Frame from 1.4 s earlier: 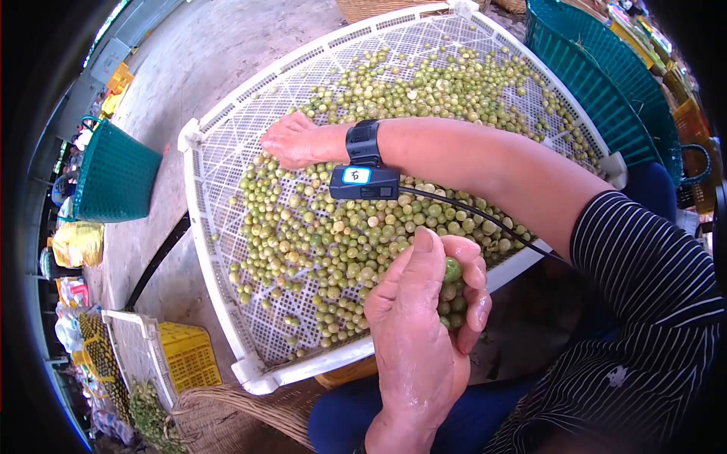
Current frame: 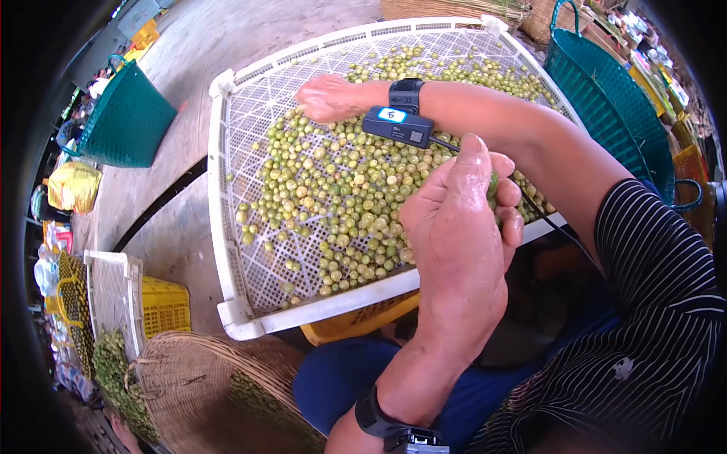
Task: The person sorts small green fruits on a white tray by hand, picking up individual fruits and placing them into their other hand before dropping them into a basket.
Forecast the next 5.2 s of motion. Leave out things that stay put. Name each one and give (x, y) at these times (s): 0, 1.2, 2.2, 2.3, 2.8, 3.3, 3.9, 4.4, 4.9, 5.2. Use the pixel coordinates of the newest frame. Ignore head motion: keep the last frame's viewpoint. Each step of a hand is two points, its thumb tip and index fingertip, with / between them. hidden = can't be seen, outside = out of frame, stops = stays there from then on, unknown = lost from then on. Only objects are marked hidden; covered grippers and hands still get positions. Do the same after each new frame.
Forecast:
handful of dark green fruits: (493, 193) (526, 206) (536, 226) (514, 221) (422, 189) (427, 183) (390, 188) (356, 184) (370, 183) (381, 183)
small green fruit: hidden hidden hidden (360, 150) (414, 133) hidden hidden hidden hidden hidden
left hand: (466, 144)/(503, 169) (512, 141)/(540, 181) (529, 177)/(546, 207) (498, 169)/(521, 194) (391, 157)/(428, 158) (391, 147)/(440, 149) (367, 147)/(403, 155) (335, 141)/(367, 149) (349, 139)/(377, 148) (358, 139)/(388, 149)
right hand: (307, 111)/(316, 108) (287, 168)/(283, 177) (365, 151)/(359, 153) (371, 145)/(360, 152) (431, 132)/(409, 134) (456, 150)/(448, 147) (449, 130)/(435, 131) (466, 96)/(443, 93) (413, 186)/(409, 180) (454, 118)/(447, 122)

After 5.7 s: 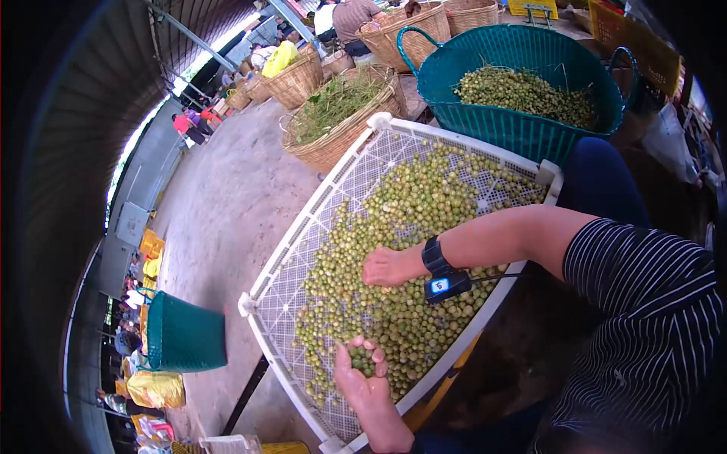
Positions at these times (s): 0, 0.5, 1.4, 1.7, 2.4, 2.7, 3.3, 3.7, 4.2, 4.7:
handful of dark green fruits: (362, 360) (371, 359) (368, 361) (364, 359) (367, 357) (406, 341) (395, 341) (407, 340) (417, 342) (422, 342)
left hand: (335, 344)/(355, 342) (345, 342)/(366, 342) (345, 343)/(364, 341) (342, 340)/(359, 341) (345, 338)/(364, 337) (382, 323)/(400, 322) (374, 322)/(393, 323) (385, 324)/(404, 322) (398, 322)/(417, 326) (404, 321)/(423, 327)
right hand: (378, 279)/(376, 277) (402, 284)/(401, 280) (455, 286)/(452, 287) (452, 233)/(444, 237) (431, 257)/(431, 256) (408, 301)/(406, 305) (364, 303)/(357, 290) (391, 300)/(391, 302) (357, 247)/(358, 246) (357, 260)/(358, 264)

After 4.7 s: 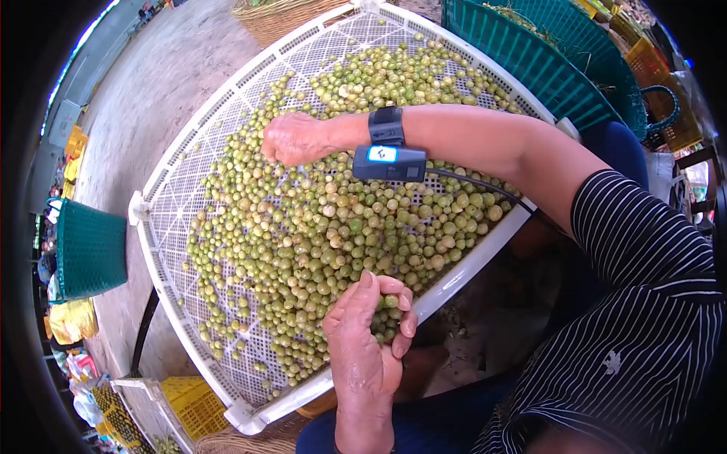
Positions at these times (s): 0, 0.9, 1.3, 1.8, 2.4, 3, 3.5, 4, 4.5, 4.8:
handful of dark green fruits: (386, 318) (397, 319) (391, 317) (365, 311) (374, 308) (355, 292) (353, 290) (311, 307) (309, 309) (295, 312)
left hand: (359, 275)/(391, 291) (375, 276)/(404, 290) (367, 274)/(396, 290) (337, 274)/(366, 282) (346, 270)/(373, 280) (313, 263)/(355, 254) (307, 262)/(353, 254) (272, 276)/(301, 272) (271, 278)/(301, 276) (265, 282)/(286, 281)
right hand: (285, 155)/(284, 161) (313, 162)/(323, 165) (318, 173)/(328, 178) (328, 184)/(320, 190) (344, 210)/(348, 216) (340, 257)/(356, 251) (354, 128)/(344, 115) (379, 286)/(369, 273) (399, 103)/(389, 110) (376, 206)/(362, 205)

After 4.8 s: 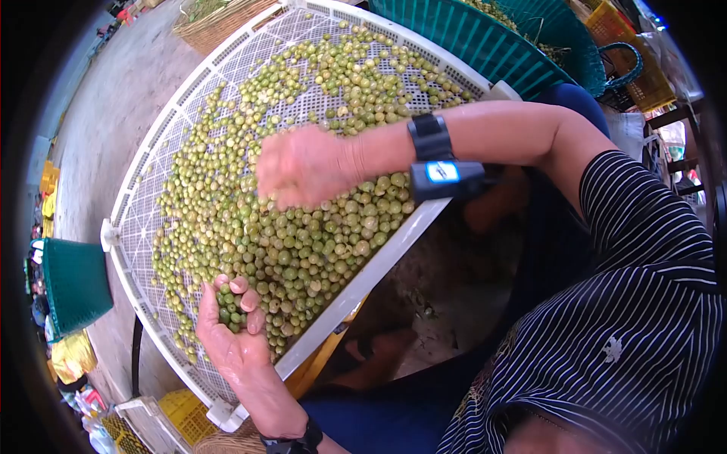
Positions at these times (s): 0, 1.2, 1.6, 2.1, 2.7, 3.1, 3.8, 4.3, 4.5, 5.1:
handful of dark green fruits: (231, 308) (172, 353) (157, 374) (156, 381) (168, 363) (158, 373) (143, 433) (150, 409) (150, 403) (152, 403)
left hand: (202, 284)/(219, 280) (144, 335)/(154, 324) (130, 361)/(137, 348) (129, 367)/(137, 353) (139, 349)/(146, 332) (131, 356)/(140, 349) (119, 420)/(120, 407) (124, 397)/(127, 381) stops
right hand: (291, 201)/(280, 201) (288, 199)/(289, 196) (273, 333)/(271, 326) (263, 252)/(270, 244) (169, 320)/(178, 315) (221, 324)/(226, 315) (226, 171)/(223, 170) (185, 217)/(186, 218) (177, 210)/(179, 209) (185, 221)/(187, 221)

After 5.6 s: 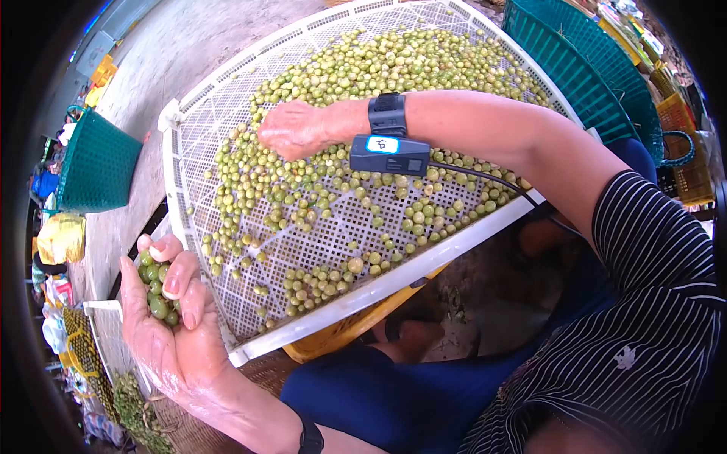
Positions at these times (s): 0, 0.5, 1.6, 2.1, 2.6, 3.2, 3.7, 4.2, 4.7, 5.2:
handful of dark green fruits: (158, 288) (156, 292) (149, 294) (147, 294) (181, 268) (314, 218) (301, 218) (328, 207) (407, 204) (432, 185)
left hand: (122, 259)/(145, 237) (122, 262)/(141, 243) (121, 267)/(138, 253) (123, 264)/(140, 248) (153, 234)/(177, 219) (287, 166)/(318, 171) (282, 169)/(304, 173) (266, 171)/(332, 169) (340, 167)/(388, 164) (305, 149)/(336, 149)
right hand: (281, 143)/(286, 143) (274, 180)/(276, 182) (329, 284)/(323, 291) (416, 237)/(405, 241) (457, 168)/(445, 168) (474, 127)/(464, 127) (377, 180)/(375, 177) (374, 174)/(365, 195) (445, 205)/(437, 202) (430, 154)/(418, 160)

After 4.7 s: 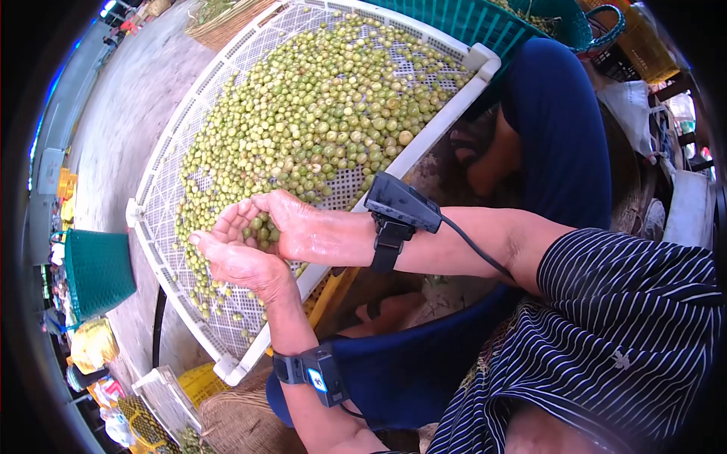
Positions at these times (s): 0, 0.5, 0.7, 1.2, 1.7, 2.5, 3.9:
handful of dark green fruits: (260, 230) (291, 198) (314, 162) (614, 78) hidden hidden hidden
left hand: (193, 236)/(239, 206) (184, 227)/(216, 207) (222, 191)/(255, 193) (301, 177)/(294, 183) (414, 115)/(402, 96) (325, 127)/(321, 108) (232, 219)/(224, 204)
right hand: (296, 214)/(292, 213) (274, 176)/(270, 185) (298, 131)/(293, 148) (606, 61)/(600, 64) (626, 99)/(621, 101) (604, 12)/(597, 15) (299, 126)/(300, 128)

